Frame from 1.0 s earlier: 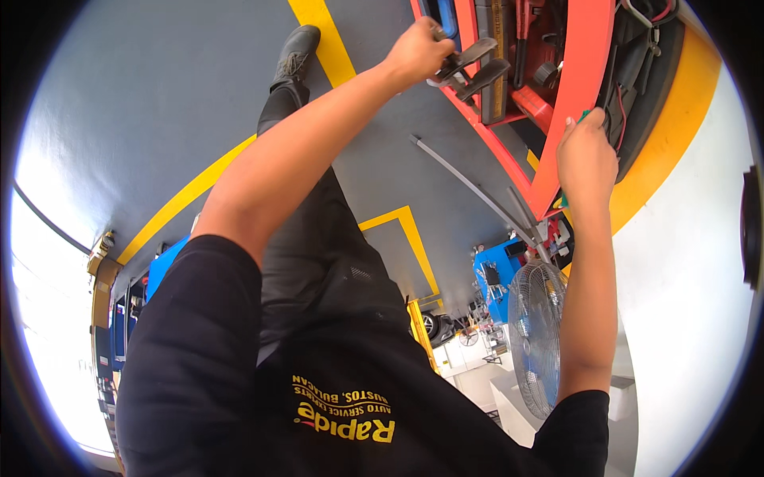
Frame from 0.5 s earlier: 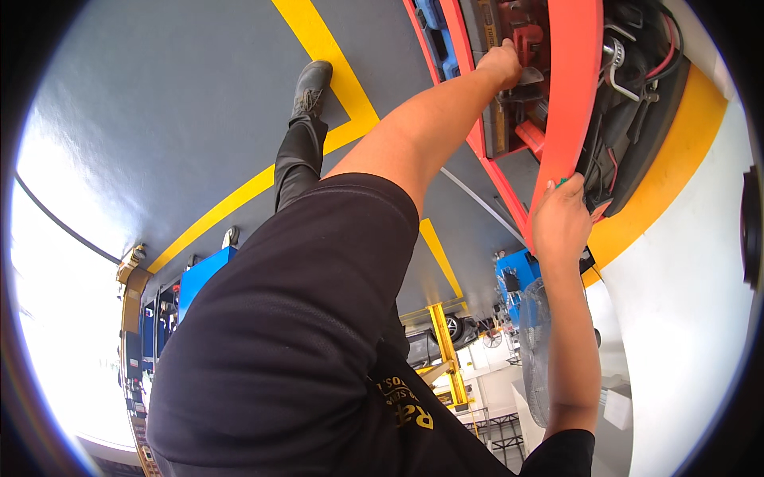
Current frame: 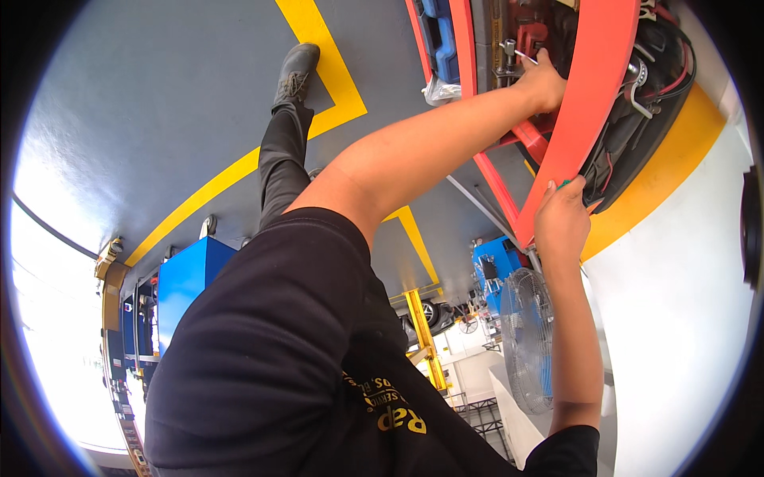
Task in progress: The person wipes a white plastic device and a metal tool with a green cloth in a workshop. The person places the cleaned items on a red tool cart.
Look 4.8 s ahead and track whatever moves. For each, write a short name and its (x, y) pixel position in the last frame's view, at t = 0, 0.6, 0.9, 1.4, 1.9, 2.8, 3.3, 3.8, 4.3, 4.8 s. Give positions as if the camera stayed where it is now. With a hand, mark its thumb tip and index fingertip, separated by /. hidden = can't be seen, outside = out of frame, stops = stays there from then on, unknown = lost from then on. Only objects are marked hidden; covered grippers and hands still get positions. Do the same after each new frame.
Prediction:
metal spreader tool with two flat plates: (525, 62) (514, 73) (514, 73) (514, 73) hidden hidden hidden hidden hidden hidden
green cloth: (563, 185) (566, 180) (569, 164) (460, 251) (466, 319) (295, 378) (370, 377) (364, 397) (326, 403) (329, 406)
left hand: (578, 88)/(540, 56) (450, 115)/(445, 108) (392, 131)/(391, 126) (220, 211)/(220, 197) (288, 299)/(287, 265) (287, 392)/(321, 375) (383, 401)/(390, 391) (376, 407)/(390, 394) (319, 419)/(340, 400) (317, 421)/(345, 408)
right hand: (551, 185)/(570, 185) (553, 181)/(571, 183) (556, 169)/(573, 173) (459, 239)/(478, 212) (475, 326)/(477, 310) (321, 381)/(332, 362) (392, 378)/(406, 366) (404, 366)/(404, 354) (400, 356)/(397, 347) (396, 356)/(392, 347)

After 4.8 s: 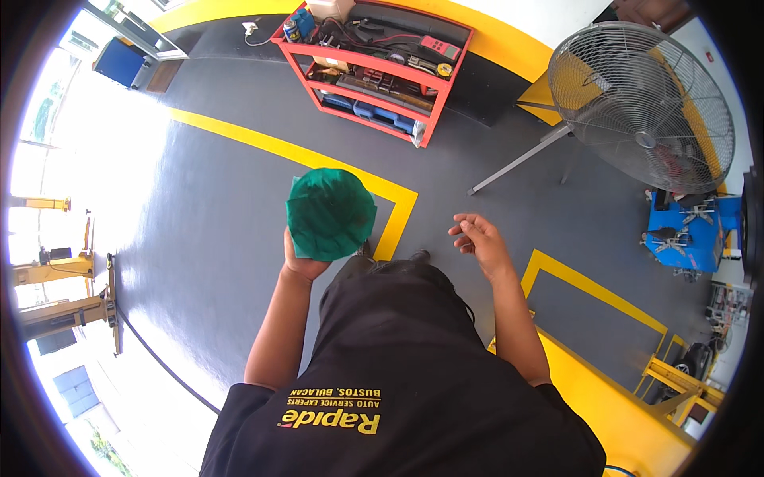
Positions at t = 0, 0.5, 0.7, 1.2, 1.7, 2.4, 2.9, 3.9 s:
green cloth: (330, 215) (306, 186) (303, 159) (427, 78) (444, 72) (441, 69) (312, 116) (201, 130)
left hand: (301, 204)/(330, 187) (290, 155)/(307, 181) (271, 138)/(311, 132) (316, 94)/(350, 103) (333, 94)/(358, 109) (293, 141)/(321, 139) (283, 118)/(305, 106) (184, 138)/(198, 126)
right hand: (464, 222)/(455, 220) (374, 183)/(370, 185) (333, 159)/(338, 157) (431, 71)/(425, 74) (440, 79)/(442, 73) (445, 61)/(448, 58) (307, 98)/(303, 104) (199, 65)/(200, 67)

